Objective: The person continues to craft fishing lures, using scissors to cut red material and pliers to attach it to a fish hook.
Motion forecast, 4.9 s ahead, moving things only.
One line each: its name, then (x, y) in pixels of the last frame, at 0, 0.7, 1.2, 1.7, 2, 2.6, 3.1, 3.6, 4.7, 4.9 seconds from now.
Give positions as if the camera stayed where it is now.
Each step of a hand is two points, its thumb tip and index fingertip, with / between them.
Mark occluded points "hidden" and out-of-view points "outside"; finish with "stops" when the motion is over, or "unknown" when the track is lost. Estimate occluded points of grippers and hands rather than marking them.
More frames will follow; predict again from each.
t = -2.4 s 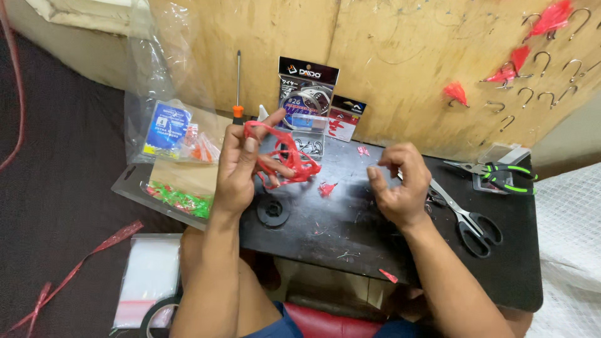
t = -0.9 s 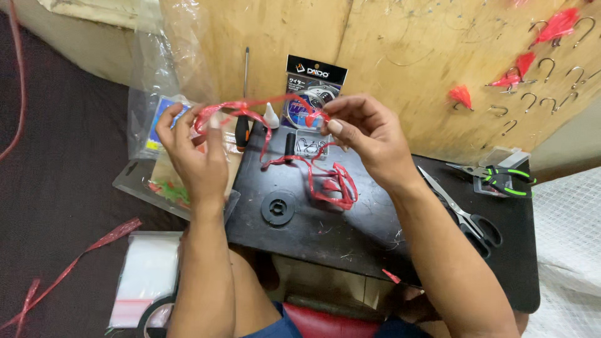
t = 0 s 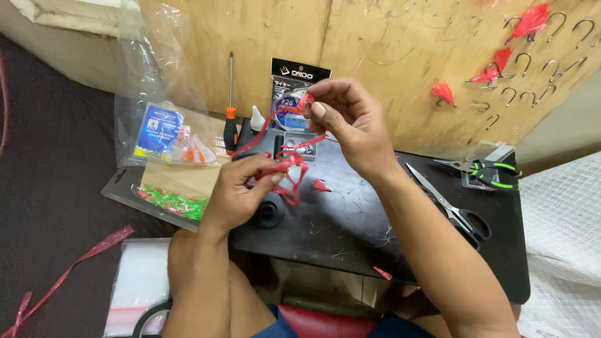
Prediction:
long tangled red plastic ribbon: (286, 167) (267, 151) (220, 167) (266, 179) (248, 166) (230, 161) (208, 187) (228, 172) (231, 177) (231, 176)
black-handled scissors: (453, 211) (453, 211) (453, 211) (453, 211) (453, 211) (453, 211) (453, 211) (438, 189) (507, 221) (413, 203)
left hand: (284, 178)/(287, 170) (267, 152)/(270, 153) (158, 135)/(169, 142) (253, 156)/(261, 166) (220, 138)/(231, 144) (208, 131)/(219, 138) (249, 158)/(250, 110) (322, 163)/(323, 163) (324, 153)/(323, 158) (323, 152)/(323, 155)
right hand: (315, 107)/(311, 91) (286, 144)/(284, 125) (399, 132)/(397, 133) (326, 199)/(325, 147) (318, 190)/(311, 187) (339, 163)/(327, 175) (360, 170)/(362, 169) (426, 192)/(427, 185) (501, 258)/(519, 234) (408, 241)/(416, 216)

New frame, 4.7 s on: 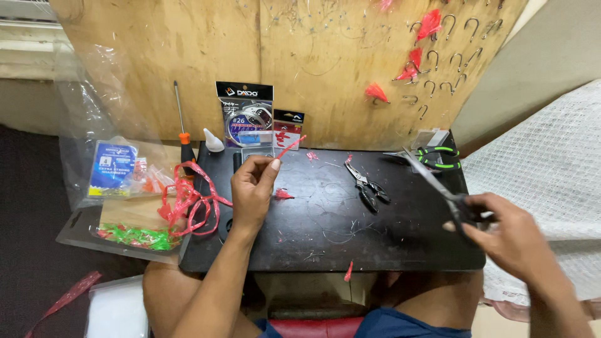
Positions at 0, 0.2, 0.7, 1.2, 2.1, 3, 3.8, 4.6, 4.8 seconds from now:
long tangled red plastic ribbon: (190, 200) (188, 199) (183, 197) (182, 194) (180, 195) (203, 187) (183, 197) stops
black-handled scissors: (449, 197) (365, 195) (300, 185) (304, 178) (295, 186) (315, 180) (388, 174) (399, 181) (394, 181)
left hand: (277, 162)/(278, 167) (275, 162)/(276, 165) (252, 154)/(255, 159) (264, 164)/(264, 170) (253, 185)/(254, 191) (145, 150)/(151, 155) (259, 162)/(267, 160) (285, 170)/(289, 177) (293, 170)/(299, 175)
right hand: (452, 231)/(463, 206) (369, 231)/(374, 207) (305, 214)/(312, 192) (307, 198)/(309, 192) (305, 207)/(305, 208) (322, 200)/(323, 199) (405, 192)/(411, 175) (417, 198)/(428, 190) (403, 184)/(422, 177)

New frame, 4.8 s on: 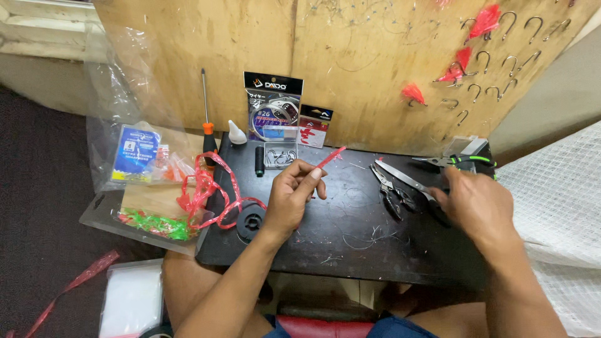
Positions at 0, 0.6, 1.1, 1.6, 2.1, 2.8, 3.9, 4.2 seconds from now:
left hand: (319, 171)/(324, 176) (334, 176)/(338, 172) (330, 172)/(340, 175) (333, 180)/(336, 177) (334, 181)/(340, 181) (331, 186)/(339, 187) (330, 185)/(328, 186) (325, 175)/(316, 183)
right hand: (432, 193)/(453, 186) (337, 160)/(341, 165) (338, 168)/(330, 160) (339, 171)/(328, 159) (335, 175)/(333, 173) (336, 180)/(332, 178) (364, 162)/(363, 157) (446, 203)/(451, 202)

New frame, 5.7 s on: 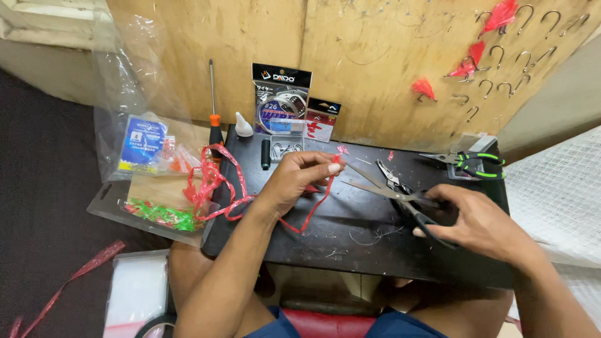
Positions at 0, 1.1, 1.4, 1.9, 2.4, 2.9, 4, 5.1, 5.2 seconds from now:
black-handled scissors: (400, 197) (386, 199) (384, 199) (385, 199) (383, 200) (400, 195) hidden (456, 196) (456, 196)
short piece of red plastic ribbon: hidden hidden hidden hidden hidden (326, 155) (344, 156) (349, 153) (351, 151)
left hand: (338, 168)/(339, 170) (344, 179)/(345, 183) (343, 177)/(341, 184) (346, 178)/(346, 184) (346, 181)/(350, 186) (328, 163)/(332, 163) (334, 167)/(332, 161) (350, 176)/(345, 174) (349, 170)/(344, 170)
right hand: (419, 233)/(426, 205) (408, 221)/(410, 200) (406, 221)/(408, 200) (405, 222)/(410, 201) (404, 223)/(407, 198) (421, 218)/(427, 195) (387, 175)/(385, 162) (343, 161)/(347, 161) (344, 158)/(347, 162)

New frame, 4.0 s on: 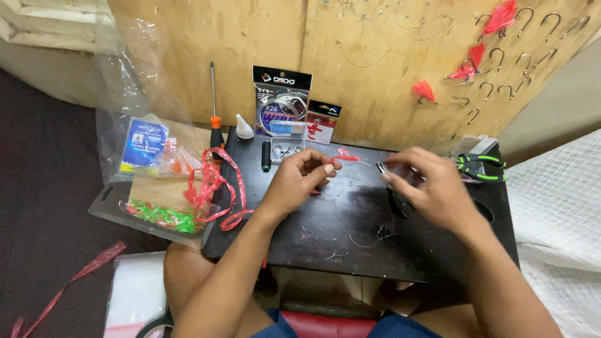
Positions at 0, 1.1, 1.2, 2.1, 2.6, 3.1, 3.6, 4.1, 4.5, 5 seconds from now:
short piece of red plastic ribbon: (344, 159) (349, 156) (350, 154) (346, 161) (352, 165) (349, 165) (339, 173) (338, 180) (341, 178) (337, 173)
left hand: (334, 169)/(331, 164) (349, 178)/(345, 176) (349, 172)/(344, 173) (344, 178)/(342, 176) (342, 172)/(337, 169) (337, 171)/(330, 170) (336, 167)/(331, 164) (342, 173)/(336, 164) (342, 171)/(333, 158) (336, 166)/(331, 159)
right hand: (386, 177)/(384, 165) (343, 163)/(347, 163) (343, 160)/(347, 164) (341, 168)/(345, 172) (347, 170)/(350, 167) (349, 160)/(350, 158) (343, 167)/(341, 170) (343, 167)/(341, 164) (347, 162)/(345, 160) (340, 174)/(341, 168)

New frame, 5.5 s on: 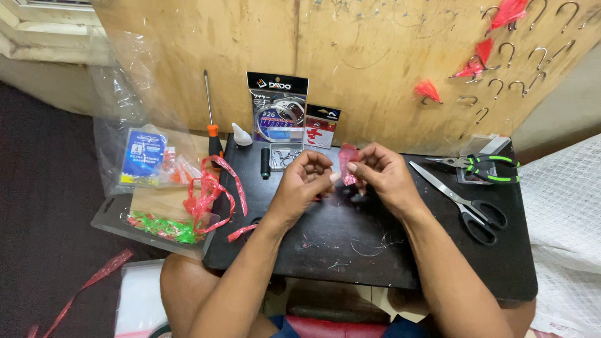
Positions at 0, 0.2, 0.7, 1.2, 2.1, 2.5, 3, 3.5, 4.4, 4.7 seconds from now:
short piece of red plastic ribbon: (348, 165) (340, 172) (340, 164) (340, 170) (338, 185) (334, 192) (337, 187) (337, 178) (329, 169) (341, 178)
left hand: (336, 175)/(329, 162) (341, 181)/(335, 171) (345, 182)/(334, 167) (343, 182)/(338, 168) (337, 179)/(333, 174) (337, 172)/(332, 167) (335, 170)/(332, 168) (333, 174)/(329, 168) (335, 179)/(333, 160) (340, 188)/(336, 164)
right hand: (350, 167)/(353, 161) (344, 170)/(346, 162) (345, 168)/(346, 163) (345, 168)/(347, 163) (340, 171)/(340, 167) (336, 181)/(338, 174) (346, 164)/(340, 160) (346, 169)/(346, 162) (340, 179)/(340, 164) (342, 171)/(343, 167)

